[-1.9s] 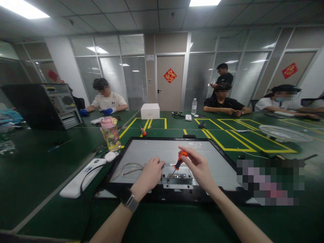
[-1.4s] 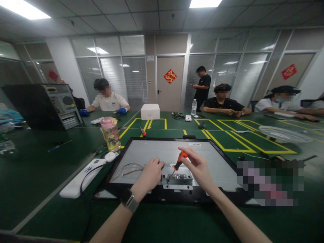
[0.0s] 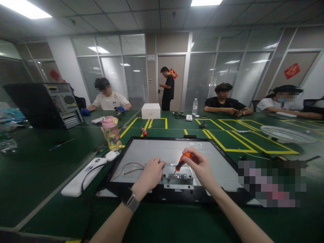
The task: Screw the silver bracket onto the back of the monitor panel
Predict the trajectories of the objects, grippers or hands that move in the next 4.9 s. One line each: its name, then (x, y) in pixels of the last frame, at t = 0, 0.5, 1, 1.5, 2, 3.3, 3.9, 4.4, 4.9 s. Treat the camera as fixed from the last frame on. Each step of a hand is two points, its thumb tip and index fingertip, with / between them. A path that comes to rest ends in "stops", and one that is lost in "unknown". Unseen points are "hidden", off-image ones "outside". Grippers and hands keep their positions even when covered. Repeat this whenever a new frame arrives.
right hand: (182, 157)/(182, 156) (185, 155)/(180, 154) (185, 154)/(180, 152) (186, 155)/(179, 152) (187, 153)/(181, 152) (186, 152)/(180, 145) (184, 156)/(179, 152) stops

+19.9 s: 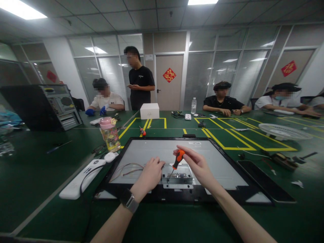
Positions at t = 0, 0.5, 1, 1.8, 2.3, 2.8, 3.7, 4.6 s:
right hand: (183, 154)/(176, 147) (183, 154)/(176, 146) (182, 155)/(177, 149) (183, 156)/(178, 154) (182, 158)/(179, 158) (182, 155)/(175, 150) (184, 154)/(177, 147) (182, 156)/(179, 154)

